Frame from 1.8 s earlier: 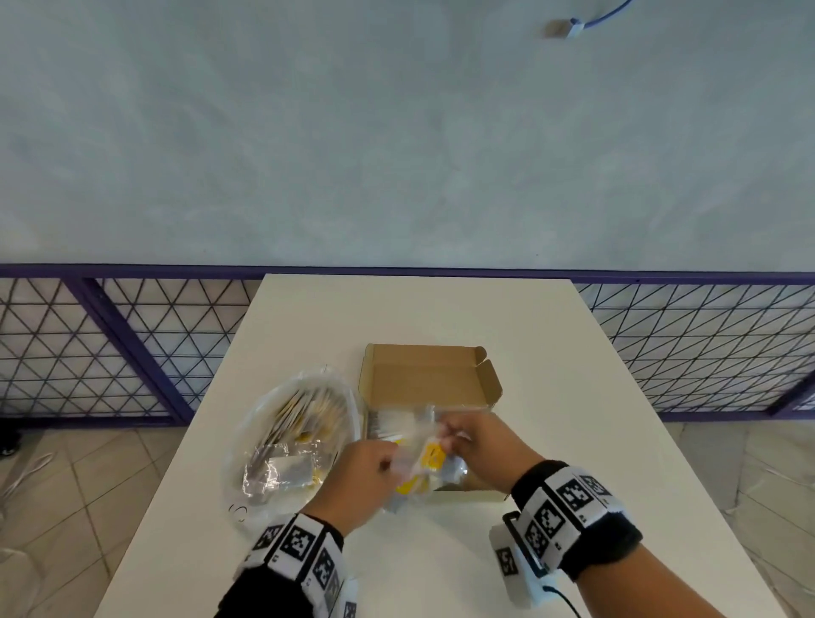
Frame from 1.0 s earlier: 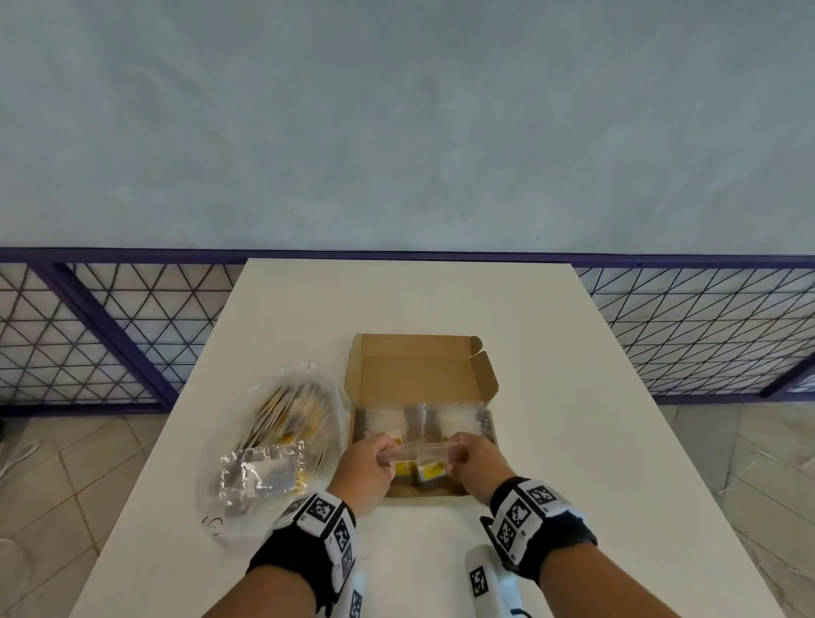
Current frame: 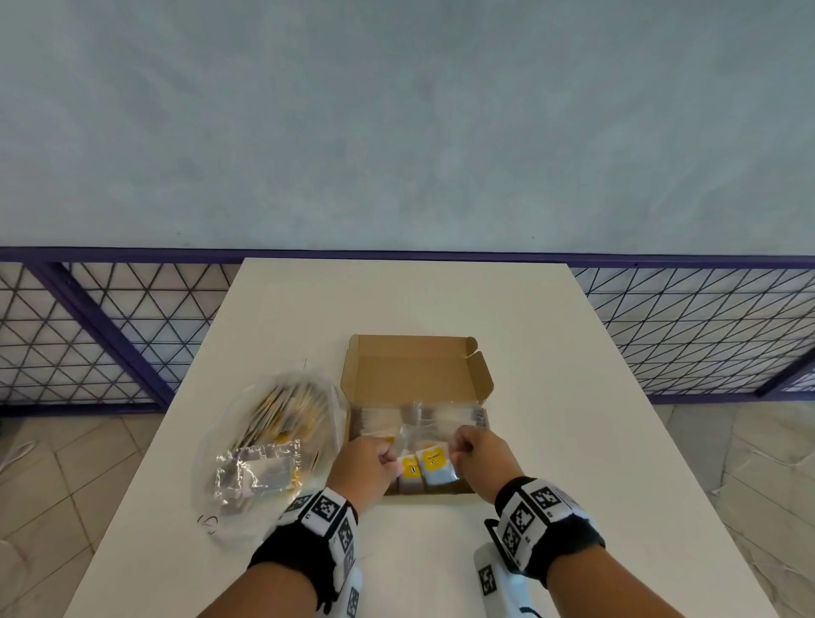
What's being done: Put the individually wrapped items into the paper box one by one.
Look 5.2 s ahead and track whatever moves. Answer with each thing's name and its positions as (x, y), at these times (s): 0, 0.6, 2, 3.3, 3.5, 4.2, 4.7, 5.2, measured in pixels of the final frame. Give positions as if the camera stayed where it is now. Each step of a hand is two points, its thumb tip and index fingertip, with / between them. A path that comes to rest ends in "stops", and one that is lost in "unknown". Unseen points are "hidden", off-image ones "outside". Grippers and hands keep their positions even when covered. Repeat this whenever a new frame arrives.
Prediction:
clear-wrapped tea bag with yellow tag: (407, 465) hidden (393, 441) (394, 440) (391, 441) hidden hidden hidden
clear-wrapped tea bag with yellow tag: (436, 460) (445, 442) (448, 441) (449, 439) (450, 440) (452, 452) stops
clear-wrapped tea bag with yellow tag: hidden hidden hidden hidden hidden (273, 479) (297, 430) (372, 443)
left hand: (400, 463)/(398, 470) (381, 445)/(386, 446) (367, 432)/(390, 381) (370, 426)/(396, 374) (366, 434)/(382, 373) (269, 498)/(249, 439) (285, 415)/(293, 376) (297, 481)/(308, 467)
right hand: (464, 456)/(457, 460) (470, 447)/(454, 435) (476, 440)/(449, 393) (474, 429)/(452, 383) (479, 434)/(457, 381) (359, 471)/(343, 449) (302, 463)/(301, 424) (365, 458)/(384, 428)

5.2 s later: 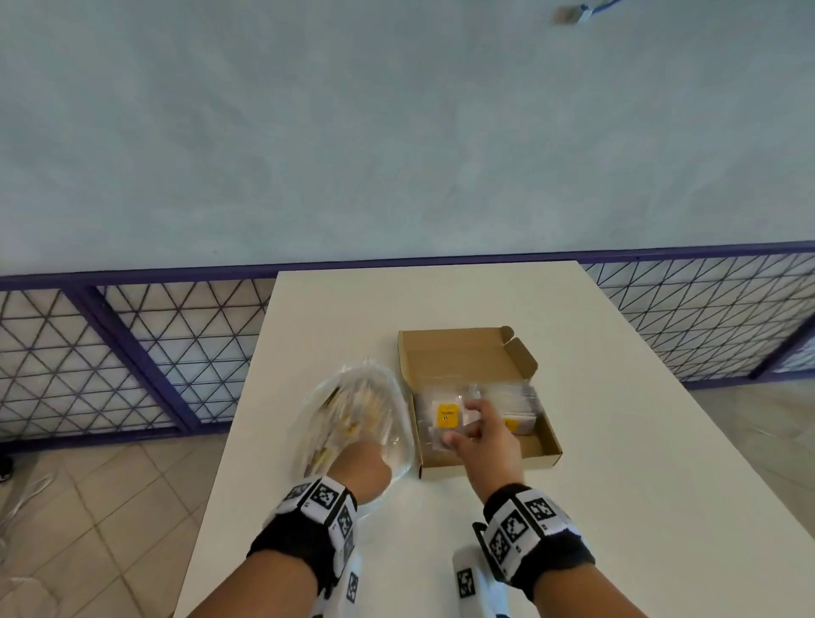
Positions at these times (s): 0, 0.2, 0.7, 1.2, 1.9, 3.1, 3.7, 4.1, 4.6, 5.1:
clear-wrapped tea bag with yellow tag: (450, 417) (466, 416) (498, 381) (517, 383) (518, 420) (515, 422) (512, 435) (515, 420) (518, 420) (521, 422)
clear-wrapped tea bag with yellow tag: hidden (377, 425) (461, 386) (482, 375) (451, 428) (454, 439) (457, 443) (454, 433) (453, 430) (448, 435)
left hand: (380, 460)/(383, 450) (370, 415)/(381, 407) (456, 372)/(464, 374) (486, 393)/(490, 403) (436, 418)/(452, 422) (437, 422)/(444, 421) (439, 419)/(449, 421) (434, 418)/(447, 417) (461, 443)/(466, 436) (451, 453)/(452, 448)
right hand: (446, 430)/(459, 403) (470, 426)/(478, 379) (478, 409)/(472, 380) (511, 403)/(513, 418) (530, 425)/(506, 417) (531, 426)/(512, 407) (522, 435)/(511, 416) (537, 428)/(520, 415) (543, 422)/(527, 407) (530, 454)/(500, 453)

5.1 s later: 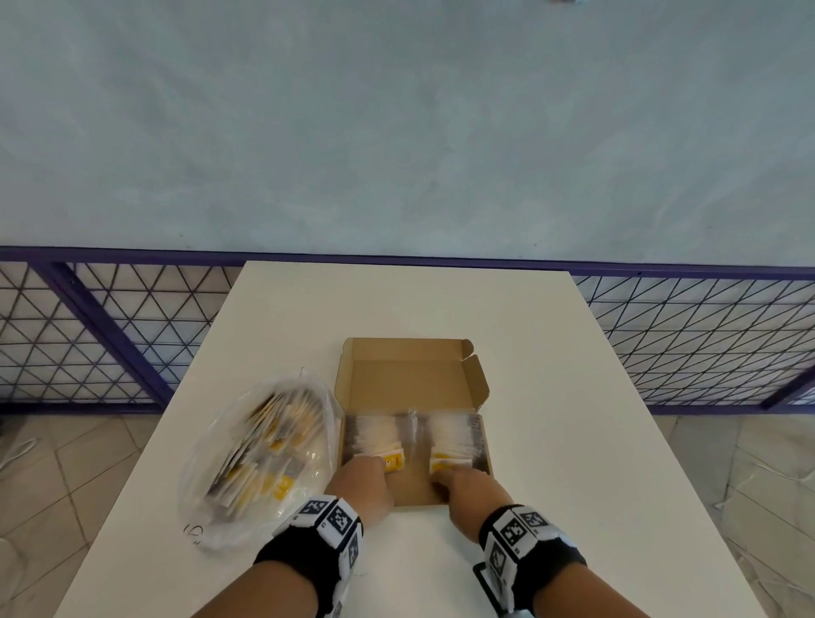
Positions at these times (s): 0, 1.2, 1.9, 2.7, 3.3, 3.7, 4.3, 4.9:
clear-wrapped tea bag with yellow tag: hidden hidden (314, 429) (377, 424) (378, 418) (352, 415) (393, 465) (390, 466)
clear-wrapped tea bag with yellow tag: hidden hidden (323, 410) (377, 422) (407, 423) (425, 424) (458, 459) (444, 460)
left hand: (377, 483)/(382, 476) (245, 456)/(242, 451) (322, 442)/(297, 398) (362, 408)/(402, 410) (373, 424)/(381, 423) (345, 412)/(351, 426) (370, 458)/(383, 454) (356, 450)/(376, 447)
right hand: (461, 495)/(433, 487) (363, 463)/(347, 467) (329, 422)/(325, 431) (378, 434)/(360, 426) (399, 433)/(399, 430) (444, 428)/(434, 430) (474, 461)/(459, 443) (466, 458)/(440, 446)

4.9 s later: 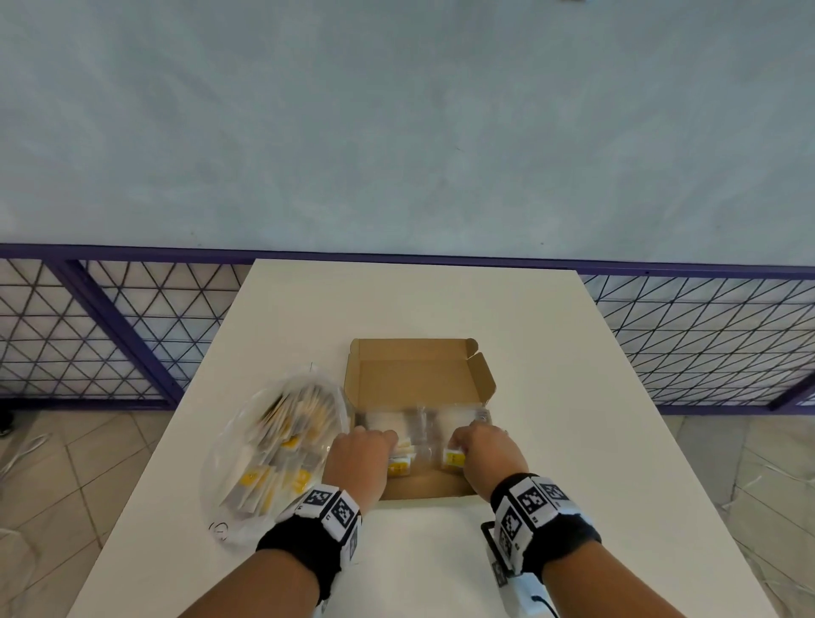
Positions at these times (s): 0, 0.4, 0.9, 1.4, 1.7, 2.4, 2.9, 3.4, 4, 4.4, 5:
clear-wrapped tea bag with yellow tag: hidden hidden hidden hidden hidden (276, 444) (300, 404) (320, 455) (373, 532) (396, 510) (375, 444)
clear-wrapped tea bag with yellow tag: hidden hidden hidden hidden hidden hidden (310, 414) (340, 452) (410, 528) (442, 555) (440, 466)
left hand: (367, 445)/(387, 442) (374, 449)/(391, 443) (418, 479)/(416, 468) (384, 475)/(383, 474) (350, 438)/(346, 437) (250, 429)/(271, 419) (277, 381)/(293, 375) (337, 435)/(345, 447) (384, 500)/(379, 485) (412, 520)/(386, 456) (392, 452)/(379, 407)
right hand: (476, 453)/(450, 442) (483, 456)/(468, 451) (455, 471)/(441, 459) (472, 484)/(460, 487) (457, 459)/(447, 468) (376, 451)/(363, 453) (280, 476)/(313, 366) (349, 456)/(321, 456) (421, 539)/(405, 562) (454, 549)/(453, 575) (470, 468)/(474, 484)

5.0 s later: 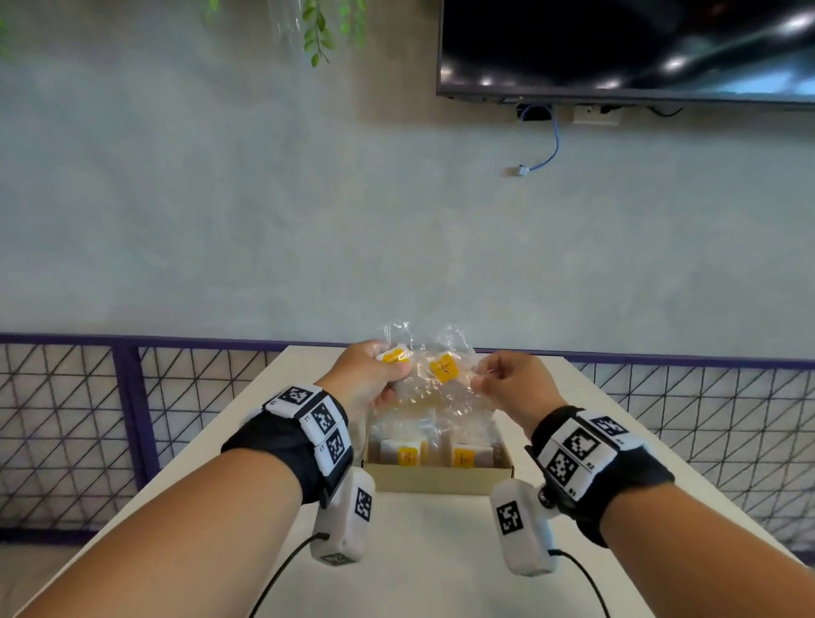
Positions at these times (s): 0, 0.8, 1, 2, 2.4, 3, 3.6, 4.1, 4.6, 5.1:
clear-wrapped tea bag with yellow tag: (396, 358) (411, 430) (410, 406) (411, 463) (407, 460) (417, 453) (402, 461) stops
clear-wrapped tea bag with yellow tag: (447, 372) (470, 440) (467, 446) (466, 451) (463, 450) (454, 446) hidden hidden (467, 453) (467, 453)
clear-wrapped tea bag with yellow tag: hidden hidden hidden hidden hidden hidden hidden (340, 381) (415, 373) (421, 382)
clear-wrapped tea bag with yellow tag: hidden hidden hidden hidden hidden hidden hidden (346, 375) (434, 368) (442, 373)
left hand: (409, 368)/(398, 349) (411, 417)/(411, 418) (402, 392)/(407, 401) (406, 441)/(419, 440) (389, 447)/(399, 443) (412, 456)/(404, 474) (314, 447)/(300, 452) (319, 375)/(336, 375) (426, 335)/(418, 347) (433, 397)/(440, 386)
right hand: (472, 381)/(473, 376) (498, 433)/(470, 436) (488, 439)/(468, 443) (483, 440)/(461, 438) (492, 441)/(476, 444) (469, 459)/(455, 462) (442, 435)/(417, 442) (403, 413)/(390, 377) (420, 378)/(425, 359) (433, 384)/(440, 372)

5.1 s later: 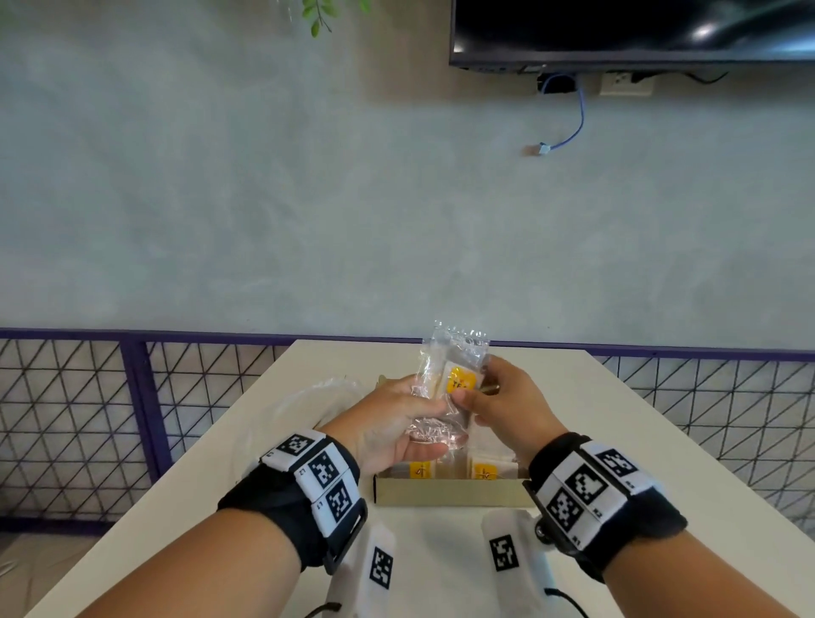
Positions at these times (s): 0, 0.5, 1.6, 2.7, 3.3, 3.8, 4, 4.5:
clear-wrapped tea bag with yellow tag: (436, 389) (424, 385) (406, 399) (399, 386) (417, 409) (434, 432) (441, 441) (437, 457)
clear-wrapped tea bag with yellow tag: (460, 378) (452, 389) (433, 425) (423, 402) (489, 393) (509, 403) (499, 412) (488, 450)
left hand: (450, 407)/(457, 393) (442, 381)/(440, 387) (437, 431)/(420, 415) (418, 419)/(419, 403) (415, 415)/(419, 410) (396, 454)/(406, 447) (439, 433)/(442, 391) (431, 445)/(431, 443)
right hand: (449, 390)/(456, 377) (455, 397)/(456, 368) (451, 415)/(440, 346) (452, 415)/(455, 396) (500, 376)/(496, 331) (515, 389)/(498, 374) (494, 398)/(483, 393) (488, 428)/(478, 428)

